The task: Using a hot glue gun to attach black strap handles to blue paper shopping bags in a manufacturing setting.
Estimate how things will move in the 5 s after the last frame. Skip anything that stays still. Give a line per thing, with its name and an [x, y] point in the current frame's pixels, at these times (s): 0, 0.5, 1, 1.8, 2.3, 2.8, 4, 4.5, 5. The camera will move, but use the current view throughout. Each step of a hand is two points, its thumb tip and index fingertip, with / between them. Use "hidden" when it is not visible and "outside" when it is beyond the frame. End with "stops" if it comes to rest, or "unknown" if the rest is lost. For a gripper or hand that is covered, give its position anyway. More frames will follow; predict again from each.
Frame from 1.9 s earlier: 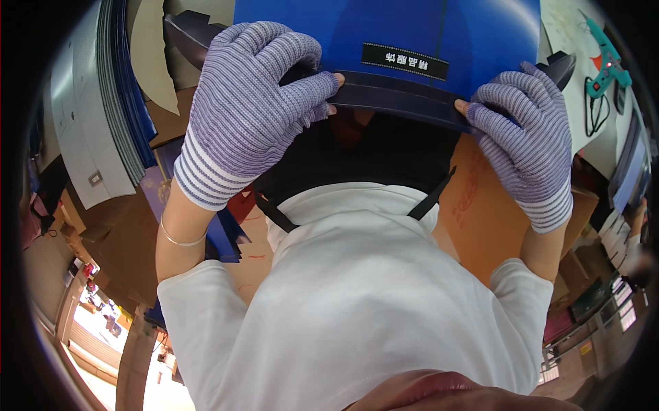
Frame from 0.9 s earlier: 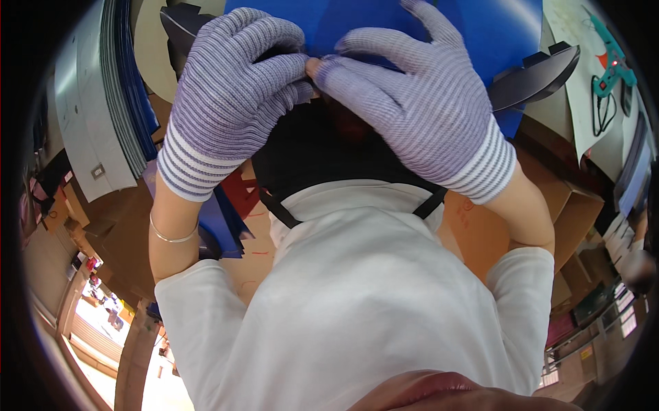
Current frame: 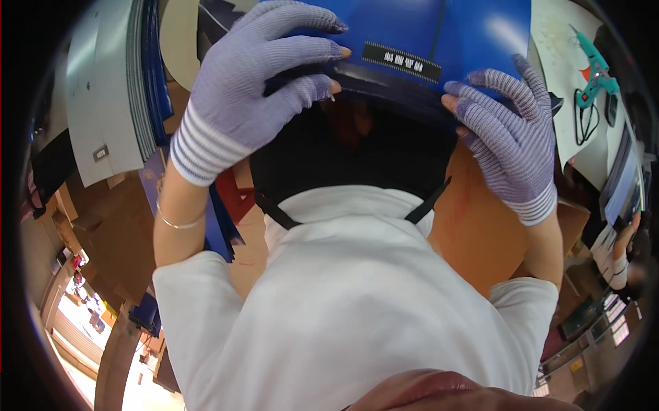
blue printed paper sheet with gold emblem: [404, 23] [422, 19] [406, 23] [406, 33] [420, 40] [438, 48] [436, 30] stops
black curved paper strap: [391, 90] [386, 96] [386, 90] [398, 94] [401, 108] [409, 105] [416, 113] [412, 109] [412, 108]
left hand: [331, 87]/[351, 52] [362, 124]/[380, 79] [305, 100]/[325, 76] [314, 84]/[340, 60] [296, 81]/[330, 59] [338, 72]/[348, 72] [401, 22]/outside [411, 1]/outside outside
right hand: [469, 118]/[451, 96] [401, 98]/[404, 74] [451, 135]/[449, 108] [475, 137]/[474, 108] [499, 141]/[488, 118] [513, 127]/[489, 112] [475, 49]/[485, 27] [462, 41]/[464, 26] [472, 22]/[471, 5]

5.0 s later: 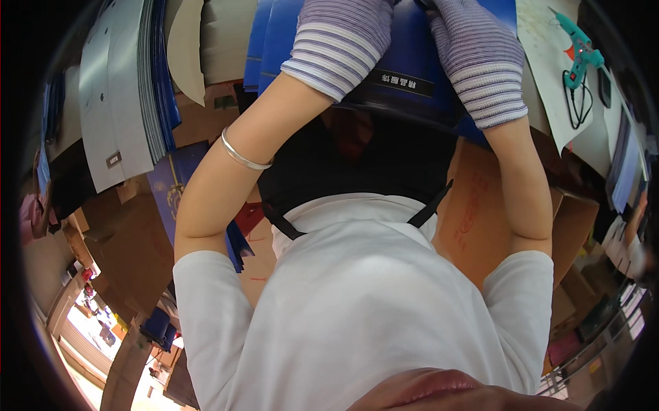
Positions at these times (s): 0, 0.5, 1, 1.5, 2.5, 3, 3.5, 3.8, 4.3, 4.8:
blue printed paper sheet with gold emblem: [410, 36] [415, 38] [406, 37] [415, 13] [408, 9] [419, 25] [390, 24] [383, 16] [391, 14] [398, 13]
black curved paper strap: [396, 108] [401, 110] [397, 104] [403, 109] [389, 117] [392, 112] [374, 116] [374, 116] [378, 112] [381, 112]
teal hot glue gun: [582, 50] [582, 50] [582, 50] [582, 50] [582, 50] hidden [412, 78] [425, 55] [438, 54] [441, 52]
left hand: outside [394, 12]/outside [386, 21]/[393, 1] [388, 16]/[386, 3] [372, 27]/[372, 11] outside [320, 1]/outside [317, 1]/outside [318, 3]/outside outside
right hand: [444, 19]/[440, 3] [436, 11]/outside outside [566, 97]/[576, 84] [508, 59]/[507, 46] [594, 43]/[595, 37] [401, 117]/[424, 79] [413, 91]/[407, 65] [413, 82]/[412, 52] [417, 88]/[414, 54]

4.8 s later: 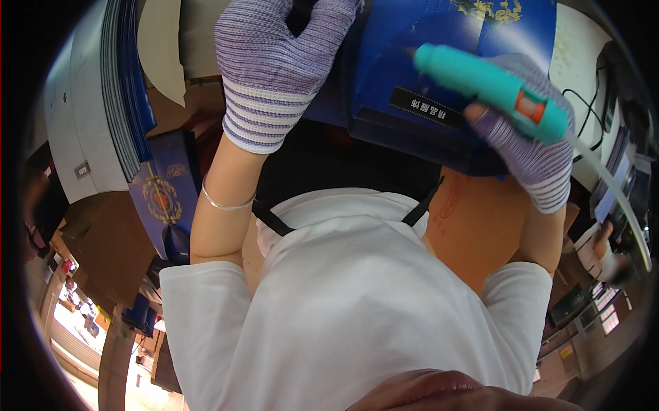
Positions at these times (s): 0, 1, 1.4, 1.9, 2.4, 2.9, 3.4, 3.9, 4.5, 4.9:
blue printed paper sheet with gold emblem: [453, 25] [449, 40] [454, 35] [460, 34] [459, 34] [461, 33] [455, 35] [433, 52] [456, 32] [458, 34]
teal hot glue gun: [494, 87] [521, 76] [535, 65] [541, 67] [544, 67] [550, 67] [544, 39] [524, 45] [561, 63] [572, 83]
left hand: outside outside outside outside outside outside [350, 0]/outside outside [388, 42]/[403, 14] [403, 41]/[410, 22]
right hand: [454, 115]/[455, 74] [483, 85]/[495, 68] [487, 78]/[503, 63] [500, 77]/[512, 67] [498, 78]/[515, 72] [505, 75]/[518, 64] [501, 55]/[510, 33] [455, 72]/[470, 33] [527, 71]/[536, 59] [534, 89]/[544, 74]

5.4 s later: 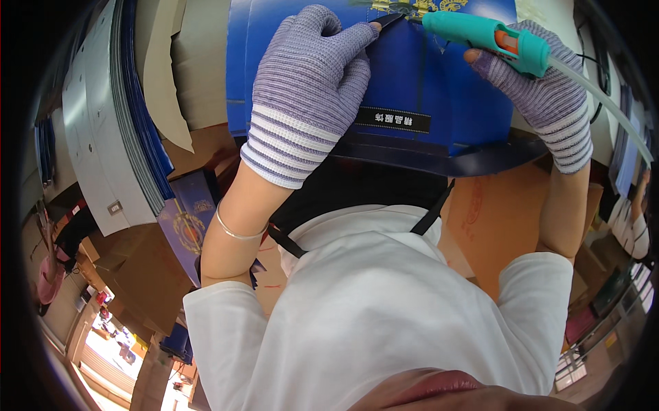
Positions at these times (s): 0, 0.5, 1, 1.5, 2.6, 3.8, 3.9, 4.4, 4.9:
blue printed paper sheet with gold emblem: [402, 46] [402, 46] [398, 50] [399, 52] [401, 61] [405, 80] [404, 82] [402, 81] [393, 63]
teal hot glue gun: [489, 38] [494, 38] [489, 34] [494, 37] [520, 85] [525, 139] [523, 142] [532, 147] [512, 36]
left hand: [357, 53]/[373, 30] [359, 51]/[372, 29] [361, 53]/[371, 30] [365, 50]/[371, 30] [357, 51]/[363, 32] [370, 46]/[378, 29] [369, 47]/[377, 30] [369, 47]/[377, 31] [364, 53]/[370, 32]
right hand: [468, 64]/[495, 42] [471, 58]/[497, 47] [468, 56]/[492, 39] [474, 57]/[490, 43] [511, 99]/[511, 80] [511, 165]/[512, 136] [511, 163]/[516, 136] [517, 142]/[532, 117] [489, 61]/[497, 51]

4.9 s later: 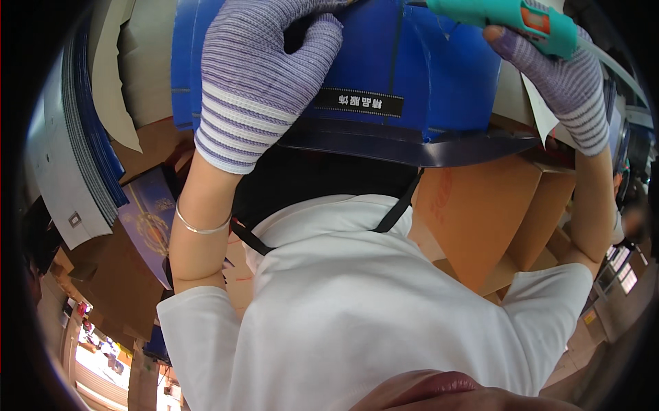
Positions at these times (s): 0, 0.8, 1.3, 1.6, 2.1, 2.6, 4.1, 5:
blue printed paper sheet with gold emblem: [366, 36] [376, 4] [382, 15] [378, 17] [382, 5] [381, 4] [392, 54] [381, 18]
black curved paper strap: [355, 139] [357, 135] [367, 110] [368, 114] [371, 112] [367, 113] [383, 119] [375, 150]
teal hot glue gun: [510, 16] hidden [580, 50] stops
left hand: [331, 24]/[340, 2] [327, 13]/outside outside outside outside [328, 0]/outside [346, 4]/outside [340, 16]/outside
right hand: [480, 41]/[489, 31] [598, 71]/[595, 75] [575, 100]/[580, 95] [487, 130]/[482, 113] [462, 71]/[470, 34] [449, 63]/[451, 27] [451, 17]/[448, 3] [410, 23]/outside

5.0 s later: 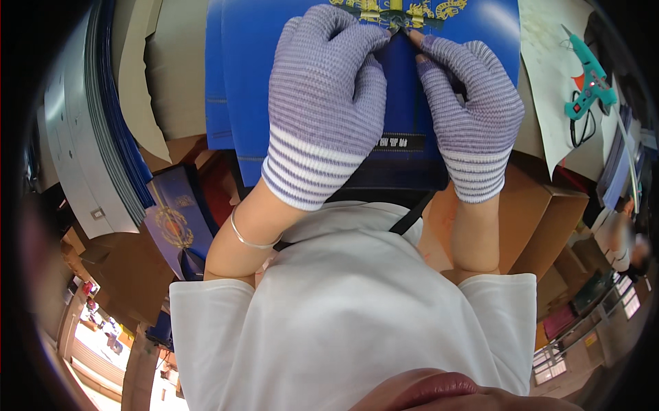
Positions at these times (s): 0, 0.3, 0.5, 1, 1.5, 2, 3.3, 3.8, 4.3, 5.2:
blue printed paper sheet with gold emblem: [399, 57] [399, 48] [399, 46] [401, 46] outside [156, 237] hidden hidden hidden hidden
black curved paper strap: [386, 182] [391, 173] [397, 173] [385, 172] [416, 123] [236, 244] hidden hidden hidden hidden
teal hot glue gun: [593, 79] [593, 79] [593, 79] [593, 79] [593, 79] [593, 79] [593, 79] [579, 60] [509, 176] [426, 185]
curved paper strap with beige backing: [133, 74] [133, 74] [133, 74] [133, 74] [133, 74] [133, 74] outside [403, 44] [394, 34] [409, 37]
left hand: [362, 55]/[379, 32] [355, 61]/[380, 36] [358, 62]/[384, 35] [357, 47]/[372, 26] [322, 40]/[289, 23] [162, 304]/[152, 300] [148, 54]/[144, 54] [266, 98]/[284, 80] [278, 89]/[286, 68] [286, 93]/[298, 69]
right hand: [427, 60]/[421, 34] [416, 65]/[414, 44] [420, 68]/[414, 41] [444, 54]/[439, 35] [562, 82]/[581, 77] [453, 47]/outside [542, 128]/[530, 124] [551, 63]/[557, 62] [471, 146]/[494, 115] [398, 154]/[430, 150]

